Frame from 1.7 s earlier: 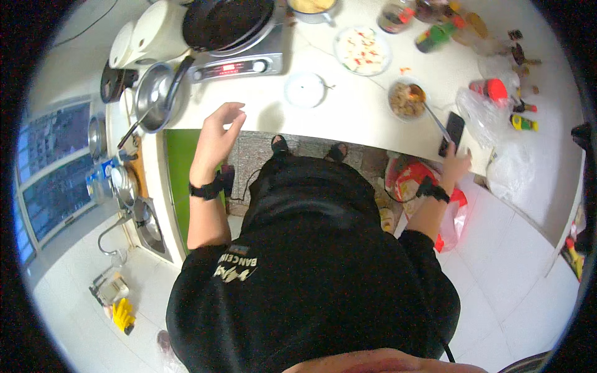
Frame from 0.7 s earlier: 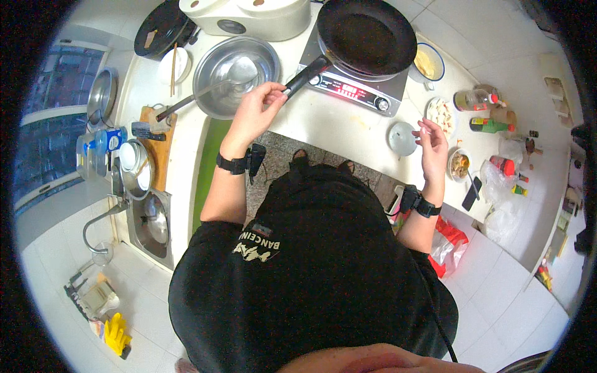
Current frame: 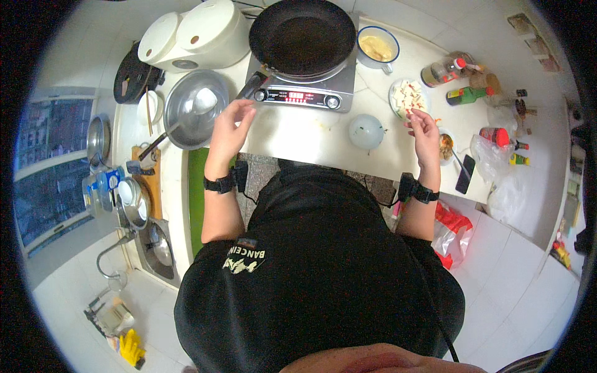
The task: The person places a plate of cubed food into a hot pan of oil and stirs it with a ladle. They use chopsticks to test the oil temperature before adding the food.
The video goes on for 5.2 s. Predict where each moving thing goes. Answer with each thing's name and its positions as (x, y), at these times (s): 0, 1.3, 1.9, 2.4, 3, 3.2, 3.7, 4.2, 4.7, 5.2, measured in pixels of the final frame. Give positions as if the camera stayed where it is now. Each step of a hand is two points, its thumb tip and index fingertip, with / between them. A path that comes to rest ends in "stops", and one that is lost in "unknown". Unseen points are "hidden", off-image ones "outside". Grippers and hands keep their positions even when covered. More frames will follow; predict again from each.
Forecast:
white plate of tofu cubes: (409, 97) (409, 97) (409, 97) (409, 97) (409, 97) (409, 97) (409, 97) (415, 106) (437, 136) (292, 89)
left hand: (254, 112)/(251, 105) (256, 115)/(248, 94) (258, 106)/(249, 92) (247, 106)/(239, 96) (244, 96)/(239, 88) (258, 100)/(255, 91) (263, 98)/(263, 90) (267, 95)/(266, 89) (303, 98)/(305, 92) (264, 99)/(279, 81)
right hand: (412, 116)/(410, 111) (382, 103)/(382, 97) (382, 103)/(382, 97) (384, 106)/(384, 101) (398, 134)/(396, 135) (405, 140)/(402, 138) (399, 116)/(400, 110) (401, 111)/(400, 110) (422, 138)/(427, 134) (347, 125)/(352, 111)

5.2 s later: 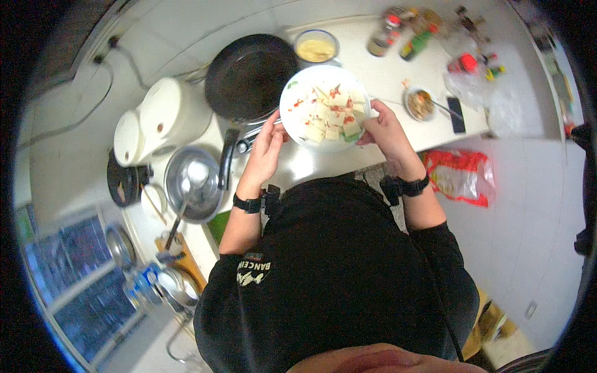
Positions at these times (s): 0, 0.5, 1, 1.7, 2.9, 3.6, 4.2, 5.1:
white plate of tofu cubes: (325, 108) (247, 144) (241, 146) (242, 173) (182, 326) (160, 275) (171, 304) (169, 297)
metal spatula with dark handle: (183, 207) (183, 207) (183, 207) (183, 207) (185, 192) (204, 172) (221, 161) (226, 146)
left hand: (280, 133)/(281, 112) (211, 162)/(222, 146) (204, 166)/(212, 148) (217, 199)/(214, 172) (197, 339)/(189, 324) (171, 294)/(160, 276) (186, 319)/(173, 308) (182, 309)/(169, 292)
right hand: (360, 122)/(356, 109) (290, 140)/(284, 129) (287, 128)/(274, 119) (281, 126)/(263, 129) (168, 211)/(173, 217) (248, 203)/(251, 188) (244, 188)/(252, 179) (267, 184)/(271, 175)

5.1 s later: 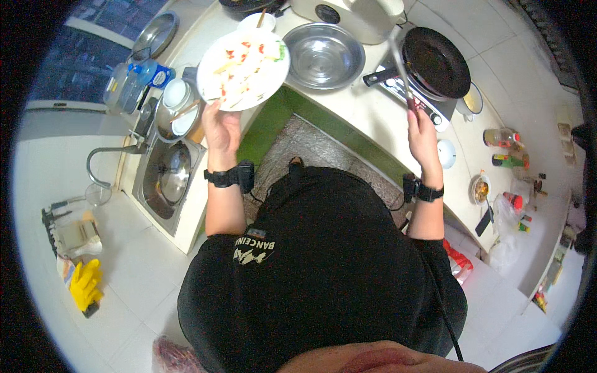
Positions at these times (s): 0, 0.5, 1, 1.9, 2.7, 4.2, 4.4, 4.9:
white plate of tofu cubes: (243, 69) (374, 69) (380, 50) (375, 50) (348, 49) (310, 57) (295, 70) (303, 66)
metal spatula with dark handle: (401, 67) (506, 138) (494, 147) (501, 135) (489, 127) (411, 83) (374, 78) (353, 78)
left hand: (218, 100)/(220, 80) (318, 78)/(323, 67) (345, 64)/(344, 50) (321, 46)/(330, 44) (302, 56)/(308, 49) (280, 74)/(276, 65) (267, 89)/(265, 79) (270, 82)/(270, 74)
right hand: (413, 110)/(413, 110) (480, 170)/(472, 175) (474, 177)/(467, 182) (478, 169)/(469, 177) (471, 160)/(461, 163) (414, 109)/(414, 119) (374, 104)/(379, 114) (351, 92)/(350, 106)

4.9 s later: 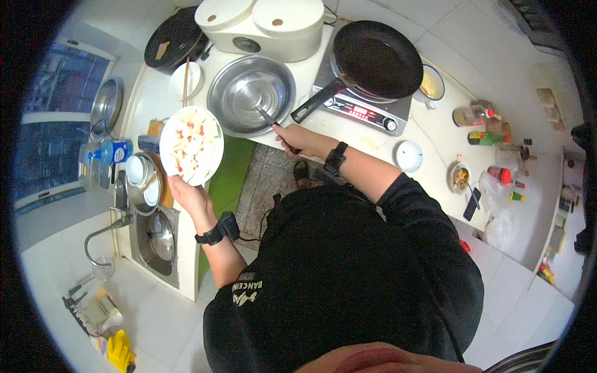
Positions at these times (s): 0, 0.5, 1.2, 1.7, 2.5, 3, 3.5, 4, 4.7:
white plate of tofu cubes: (191, 145) (218, 138) (439, 160) (438, 146) (436, 139) (441, 142) stops
metal spatula with dark handle: (265, 115) (252, 132) stops
left hand: (173, 172)/(175, 158) (184, 162)/(190, 143) (415, 146)/(422, 142) (426, 120)/(427, 132) (424, 115)/(426, 126) (492, 128)/(476, 102) (544, 211)/(539, 159) (528, 223)/(508, 164) (526, 281)/(534, 225)
right hand: (273, 127)/(278, 142) (287, 140)/(284, 147) (459, 184)/(455, 169) (452, 160)/(448, 152) (448, 151)/(445, 144) (513, 201)/(506, 176) (551, 233)/(548, 212) (546, 168)/(543, 164) (554, 162)/(549, 155)

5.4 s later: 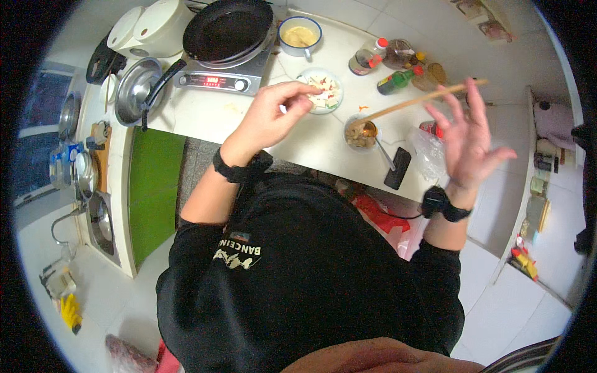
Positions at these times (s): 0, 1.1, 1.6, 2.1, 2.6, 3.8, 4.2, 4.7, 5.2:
single wooden chopstick: (418, 100) (159, 7) (179, 9) (170, 19) (190, 42) (205, 42) stops
left hand: (305, 105)/(315, 97) (118, 43)/(122, 33) (115, 48)/(122, 47) (117, 49)/(120, 58) (165, 46)/(161, 53) (178, 49)/(177, 48) (175, 52)/(174, 53) (171, 55)/(172, 52) (170, 55)/(170, 53)
right hand: (521, 158)/(469, 82) (146, 50)/(147, 2) (239, 34)/outside (265, 53)/(296, 18) (276, 63)/(303, 32) (236, 79)/(250, 61) (210, 71)/(231, 55) (215, 50)/(236, 52) (217, 49)/(236, 52)

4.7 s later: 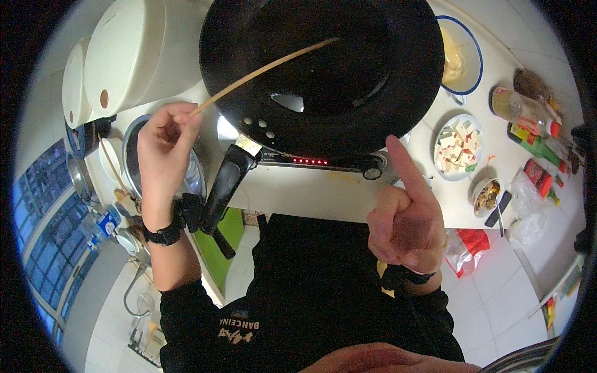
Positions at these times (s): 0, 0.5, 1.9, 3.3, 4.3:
right hand: (407, 255)/(386, 139) (417, 261)/(387, 140) (437, 256)/(391, 148) (452, 255)/(398, 148) (451, 262)/(394, 154)

